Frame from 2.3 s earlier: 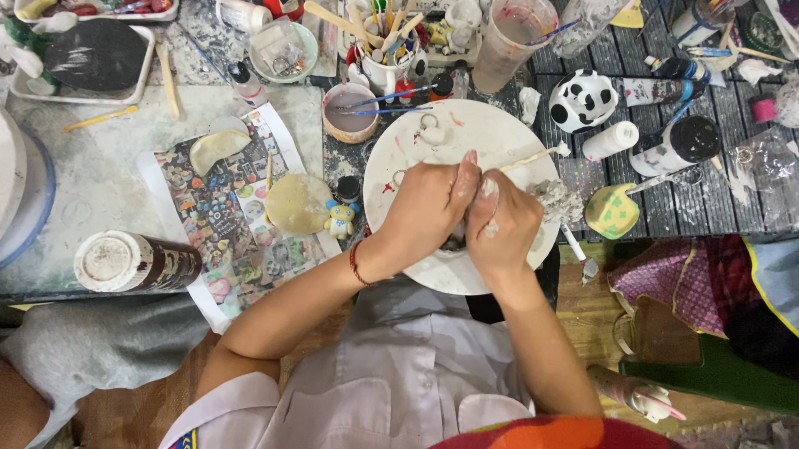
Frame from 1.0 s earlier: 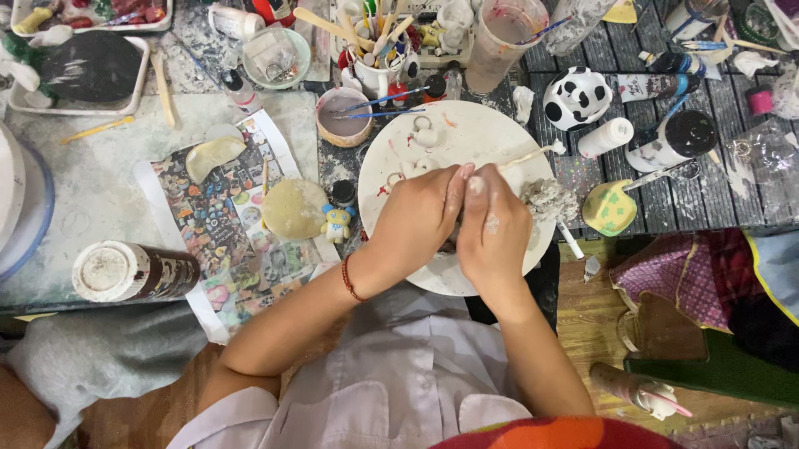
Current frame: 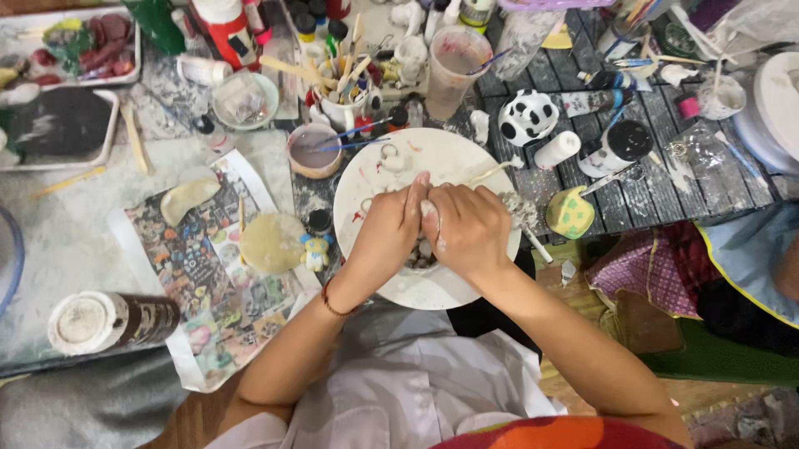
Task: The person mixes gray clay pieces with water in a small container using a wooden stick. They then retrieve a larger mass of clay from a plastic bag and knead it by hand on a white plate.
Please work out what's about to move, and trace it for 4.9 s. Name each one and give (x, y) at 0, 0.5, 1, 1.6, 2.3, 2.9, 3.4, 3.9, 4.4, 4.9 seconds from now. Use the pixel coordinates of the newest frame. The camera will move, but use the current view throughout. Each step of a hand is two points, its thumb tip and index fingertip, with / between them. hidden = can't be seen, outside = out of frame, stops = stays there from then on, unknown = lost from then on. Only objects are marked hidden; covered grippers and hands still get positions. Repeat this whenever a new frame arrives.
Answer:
small container of gray clay pieces: (422, 253) (422, 253) (422, 253) (422, 253) (395, 218) (407, 228) stops
clear plastic water cup with paintbrushes: (456, 70) (456, 70) (456, 70) (445, 62) (478, 82) (444, 143) (424, 155) (409, 152) (416, 153) (464, 105)
left hand: (425, 180)/(427, 206) (417, 224)/(407, 219) (401, 224)/(417, 183) (425, 137)/(422, 134) (362, 273)/(431, 177) (375, 268)/(430, 198) (380, 269)/(428, 198) (380, 270)/(428, 200) (382, 269)/(428, 197) (394, 276)/(439, 199)
right hand: (426, 198)/(434, 198) (421, 239)/(427, 220) (454, 197)/(442, 181) (474, 46)/(477, 53) (518, 50)/(519, 56) (499, 126)/(496, 112) (485, 145)/(481, 135) (477, 149)/(469, 139) (486, 150)/(481, 144) (528, 89)/(525, 84)

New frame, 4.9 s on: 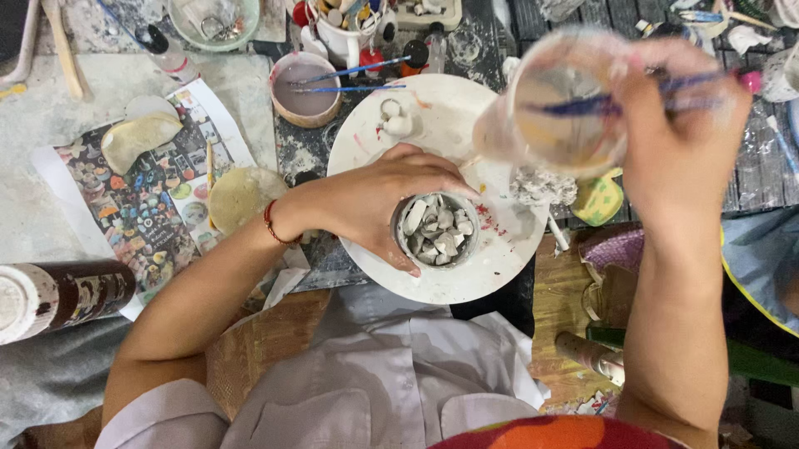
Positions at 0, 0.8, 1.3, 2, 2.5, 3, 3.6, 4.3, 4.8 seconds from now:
small container of gray clay pieces: (436, 229) (453, 231) (457, 235) (451, 240) (478, 241) (479, 239) stops
clear plastic water cup with paintbrushes: (562, 106) (509, 34) (493, 73) stops
wooden stirring stick: (471, 161) (471, 161) (471, 161) (663, 218) (611, 252) (532, 270) (541, 263) (563, 249) (527, 272)
left hand: (408, 280)/(475, 197) (434, 285)/(483, 190) (382, 230)/(433, 136) (441, 288)/(499, 181) (473, 294)/(508, 173) (475, 289)/(492, 162) (476, 287)/(489, 166) (472, 288)/(482, 174) (472, 289)/(485, 172)
right hand: (626, 75)/(623, 66) (533, 27)/(547, 35) (505, 174)/(487, 144) (665, 206)/(696, 197) (623, 260)/(610, 248) (533, 264)/(534, 261) (511, 267)/(524, 258) (582, 241)/(561, 247) (536, 284)/(529, 274)

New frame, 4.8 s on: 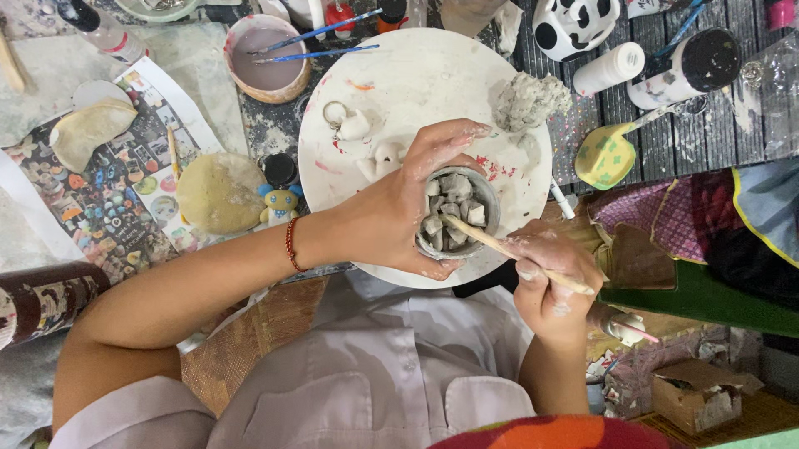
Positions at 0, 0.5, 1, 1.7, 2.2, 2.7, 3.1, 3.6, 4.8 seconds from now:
wooden stirring stick: (514, 253) (512, 226) (540, 214) (497, 255) (474, 238) (492, 243) (538, 201) (544, 210) (555, 203)
left hand: (459, 269)/(463, 137) (452, 268)/(468, 136) (450, 269)/(466, 136) (454, 267)/(460, 140) (446, 273)/(466, 138) (445, 270)/(465, 141) (442, 271)/(467, 134) stops
right hand: (529, 261)/(522, 249) (516, 218)/(514, 221) (572, 195)/(552, 207) (501, 249)/(503, 246) (475, 232)/(477, 230) (482, 261)/(500, 250) (541, 174)/(531, 197) (575, 192)/(562, 206) (586, 184)/(566, 199)

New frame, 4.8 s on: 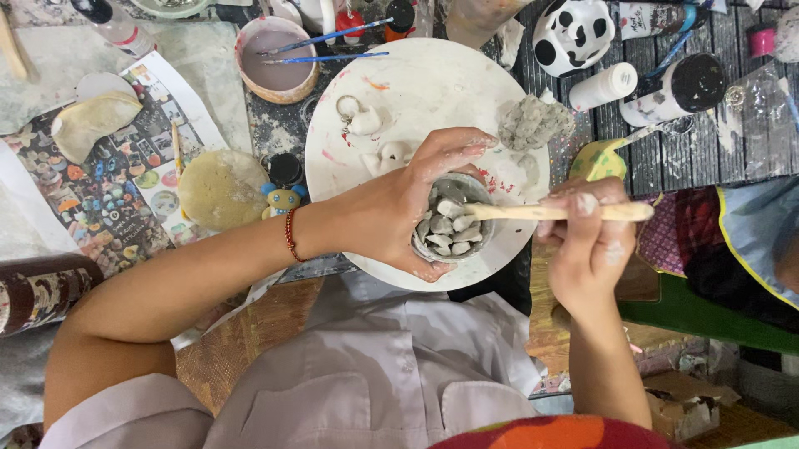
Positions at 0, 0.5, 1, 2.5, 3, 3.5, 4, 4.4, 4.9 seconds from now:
small container of gray clay pieces: (452, 216) (453, 218) (454, 217) (451, 216) (453, 216) (452, 215) (454, 217) (455, 219) (467, 223)
wooden stirring stick: (557, 212) (485, 271) (459, 265) (525, 273) (546, 239) (537, 259) (553, 238) (509, 252) (541, 257)
left hand: (444, 279)/(479, 151) (440, 279)/(478, 148) (439, 280)/(477, 152) (444, 278)/(478, 148) (442, 285)/(482, 149) (440, 285)/(480, 149) (440, 285)/(481, 151) (455, 278)/(479, 159) (455, 270)/(487, 166)
right hand: (587, 194)/(567, 208) (502, 290)/(501, 281) (459, 288)/(469, 279) (522, 276)/(516, 263) (565, 240)/(548, 235) (548, 260)/(539, 247) (564, 235)/(559, 233) (512, 246)/(516, 238) (567, 271)/(555, 264)

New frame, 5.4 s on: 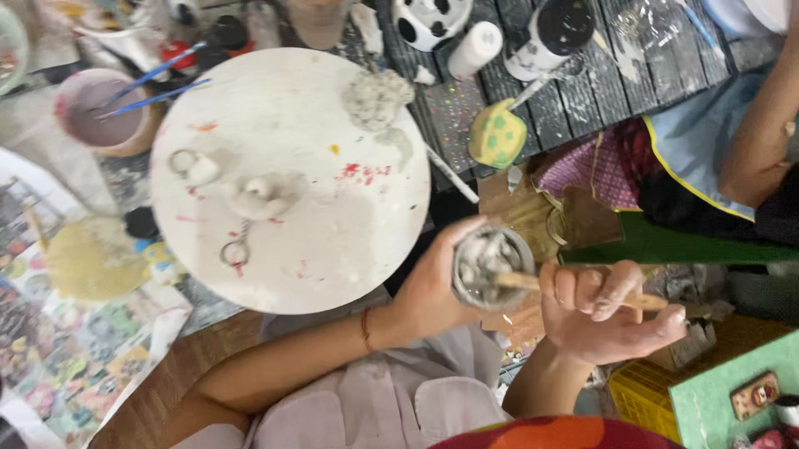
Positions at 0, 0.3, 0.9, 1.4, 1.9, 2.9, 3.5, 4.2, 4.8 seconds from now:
small container of gray clay pieces: (492, 266) (510, 233) (514, 225) (507, 222) (507, 214) (509, 213) (512, 219) (511, 214) (507, 210)
wooden stirring stick: (577, 291) (550, 257) (534, 257) (560, 253) (527, 248) (551, 255) (544, 246) (550, 248) (536, 241)
left hand: (506, 311)/(480, 219) (513, 269)/(505, 198) (519, 260)/(523, 192) (512, 257)/(514, 186) (522, 247)/(514, 181) (519, 250)/(512, 176) (514, 260)/(519, 185) (523, 250)/(518, 176) (519, 245)/(513, 173)
right hand: (676, 310)/(604, 317) (642, 269)/(589, 290) (622, 298)/(575, 297) (664, 277)/(605, 284) (594, 275)/(562, 284) (650, 295)/(588, 294) (614, 279)/(583, 288) (630, 259)/(586, 276) (595, 270)/(569, 276)

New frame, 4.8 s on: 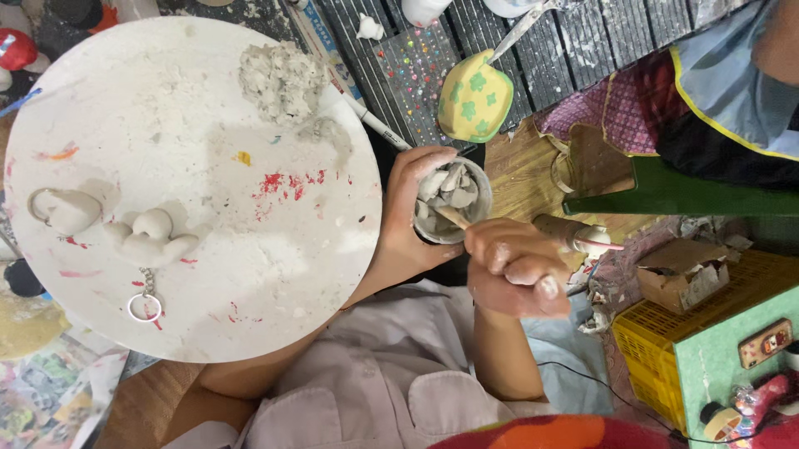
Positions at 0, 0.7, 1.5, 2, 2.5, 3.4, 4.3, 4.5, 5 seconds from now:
wooden stirring stick: (484, 239) (479, 238) (498, 246) (468, 244) (481, 241) (489, 235) (450, 211) (452, 219) (479, 196)
left hand: (471, 239)/(451, 154) (471, 233)/(447, 145) (477, 234)/(455, 149) (475, 226)/(453, 150) (477, 236)/(453, 155) (474, 230)/(450, 151) (471, 214)/(448, 149) (468, 221)/(448, 154) (464, 226)/(447, 151)
right hand: (552, 281)/(528, 279) (537, 303)/(507, 288) (600, 299)/(536, 290) (517, 282)/(501, 276) (539, 279)/(529, 269) (577, 267)/(517, 266) (516, 231)/(485, 245) (516, 240)/(483, 248) (547, 232)/(521, 236)

